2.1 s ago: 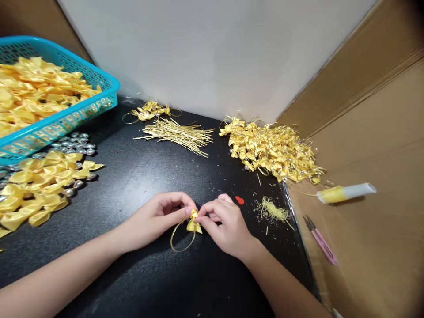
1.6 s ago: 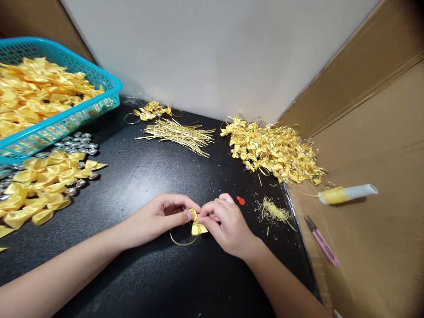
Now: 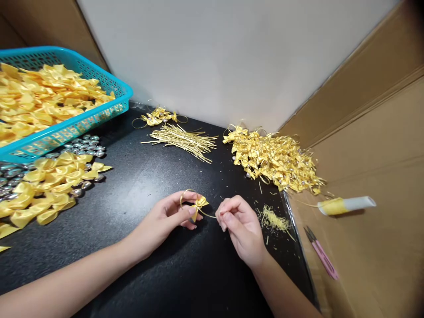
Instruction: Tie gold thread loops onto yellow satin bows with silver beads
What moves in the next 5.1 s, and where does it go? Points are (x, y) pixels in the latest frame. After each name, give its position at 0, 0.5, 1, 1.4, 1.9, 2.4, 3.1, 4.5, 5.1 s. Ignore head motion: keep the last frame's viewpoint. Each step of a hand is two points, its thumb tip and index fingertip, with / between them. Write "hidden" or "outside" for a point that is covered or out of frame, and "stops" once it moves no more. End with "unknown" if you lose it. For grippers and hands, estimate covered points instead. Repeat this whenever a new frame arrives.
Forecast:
yellow satin bow with gold loop and silver bead: (199, 208) (196, 207) (198, 210) (200, 215) (199, 214) (204, 198) (212, 180) hidden (198, 189)
needle with gold thread: (212, 216) (217, 215) (225, 212) (223, 211) (225, 214) (228, 188) (226, 177) hidden (209, 168)
left hand: (202, 210)/(202, 201) (200, 212)/(199, 201) (199, 219)/(197, 207) (202, 222)/(198, 218) (204, 217)/(200, 221) (208, 197)/(206, 202) (201, 183)/(203, 180) (203, 167)/(207, 178) (205, 179)/(208, 193)
right hand: (223, 212)/(222, 215) (244, 212)/(241, 213) (260, 206)/(255, 209) (254, 201)/(248, 206) (255, 207)/(248, 213) (242, 173)/(238, 174) (233, 170)/(229, 172) (211, 176)/(204, 172) (215, 174)/(209, 164)

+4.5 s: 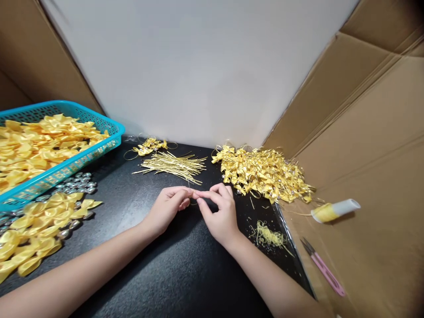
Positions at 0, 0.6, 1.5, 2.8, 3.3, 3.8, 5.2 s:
yellow satin bow with gold loop and silver bead: hidden (189, 214) (202, 210) (200, 207) (201, 207) (201, 207) (192, 209)
needle with gold thread: hidden (198, 192) (203, 195) (205, 193) (212, 188) (212, 189) (199, 200)
left hand: (192, 192)/(197, 202) (195, 203)/(199, 217) (204, 211)/(210, 194) (205, 197)/(207, 190) (208, 201)/(212, 198) (211, 197)/(211, 193) (192, 197)/(195, 194)
right hand: (201, 199)/(193, 196) (205, 197)/(198, 187) (202, 200)/(202, 205) (207, 194)/(207, 196) (217, 184)/(218, 186) (214, 185)/(216, 187) (205, 204)/(206, 206)

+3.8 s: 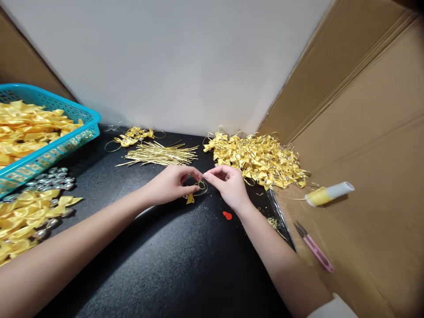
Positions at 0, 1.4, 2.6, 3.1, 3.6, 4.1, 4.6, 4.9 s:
yellow satin bow with gold loop and silver bead: (191, 198) (181, 201) (182, 205) (183, 206) (189, 202) stops
needle with gold thread: (202, 178) (188, 191) (187, 193) (188, 194) (189, 190) (194, 189) (197, 188) (198, 187)
left hand: (201, 188)/(202, 183) (180, 189)/(185, 184) (188, 196)/(185, 194) (186, 196)/(186, 196) (184, 198)/(184, 198) (197, 190)/(193, 195) (197, 187)/(197, 187) (198, 188)/(197, 189)
right hand: (203, 174)/(206, 177) (194, 195)/(195, 197) (191, 182)/(195, 187) (190, 183)/(196, 185) (192, 186)/(195, 190) (193, 184)/(196, 186) (197, 188)/(207, 170) (194, 197)/(206, 185)

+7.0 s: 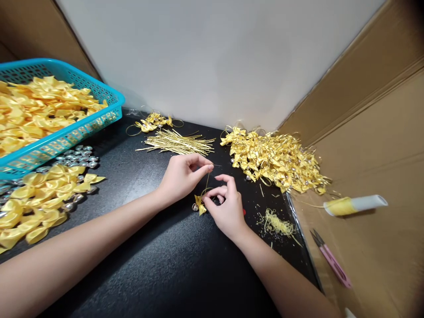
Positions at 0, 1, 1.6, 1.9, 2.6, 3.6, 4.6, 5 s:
pink thread snips: (331, 259) (331, 259) (331, 259) (331, 259) hidden (228, 217) (211, 211) (237, 209)
needle with gold thread: (209, 173) (207, 175) (204, 171) (202, 169) (209, 174) (209, 169) (209, 170) (203, 166)
left hand: (211, 167)/(212, 168) (211, 164)/(210, 167) (210, 156)/(207, 158) (209, 152)/(205, 154) (212, 162)/(209, 164) (216, 156)/(213, 159) (216, 158)/(215, 160) (208, 151)/(206, 153)
right hand: (206, 197)/(214, 181) (200, 202)/(208, 188) (201, 202)/(207, 191) (201, 202)/(207, 192) (307, 230)/(313, 227) (229, 215)/(225, 228) (209, 206)/(213, 217) (238, 207)/(236, 214)

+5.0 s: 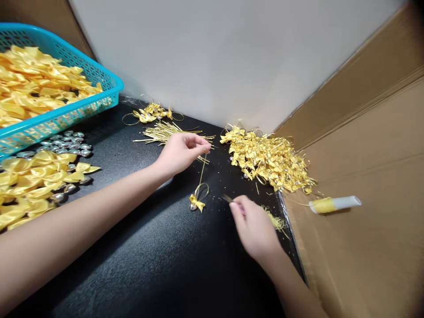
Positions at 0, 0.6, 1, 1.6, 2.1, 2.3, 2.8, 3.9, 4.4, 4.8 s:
yellow satin bow with gold loop and silver bead: (197, 202) (196, 188) (192, 189) (191, 187) (193, 186) (195, 174) (197, 175) (200, 177) (202, 175) (207, 178)
pink thread snips: (235, 205) (232, 194) (211, 187) (207, 185) (219, 186) (256, 192) (244, 194) (215, 180) (282, 213) (306, 235)
needle with gold thread: (205, 162) (207, 160) (206, 158) (207, 160) (199, 153) (193, 144) (209, 150) (212, 153) (183, 164) (185, 162)
left hand: (211, 147)/(208, 149) (210, 144)/(207, 145) (213, 146)/(210, 148) (213, 148)/(211, 150) (207, 137)/(205, 138) (195, 132)/(193, 133) (211, 139)/(208, 140) (217, 146)/(214, 147) (180, 158)/(178, 159) (209, 172)/(196, 180)
right hand: (236, 203)/(234, 210) (226, 193)/(222, 196) (203, 185)/(205, 192) (201, 184)/(204, 192) (215, 183)/(213, 189) (253, 192)/(249, 190) (238, 193)/(233, 190) (211, 177)/(208, 179) (278, 210)/(273, 206) (302, 232)/(299, 226)

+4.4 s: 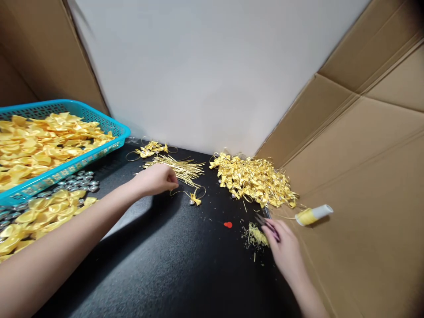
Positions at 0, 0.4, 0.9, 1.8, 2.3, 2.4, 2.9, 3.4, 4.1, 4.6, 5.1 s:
yellow satin bow with gold loop and silver bead: (195, 199) (199, 201) (209, 205) (196, 217) (196, 220) (196, 220) (197, 217) (198, 219) (197, 221) (198, 219) (197, 222)
pink thread snips: (268, 228) (297, 250) (301, 253) stops
left hand: (175, 185)/(174, 186) (201, 195)/(189, 204) (200, 205)/(196, 213) (192, 215)/(183, 231) (191, 217)/(183, 234) (193, 215)/(182, 235) (192, 218)/(187, 235) (192, 218)/(185, 237) (195, 221)/(188, 238) (195, 216)/(187, 237) (201, 225)/(198, 223)
right hand: (265, 225)/(262, 222) (292, 247)/(292, 242) (205, 212)/(209, 223) (207, 215)/(201, 227) (202, 218)/(202, 230) (202, 217)/(202, 231) (195, 229)/(199, 227) (204, 219)/(204, 232) (201, 222)/(204, 236) (203, 216)/(203, 233) (201, 219)/(207, 232)

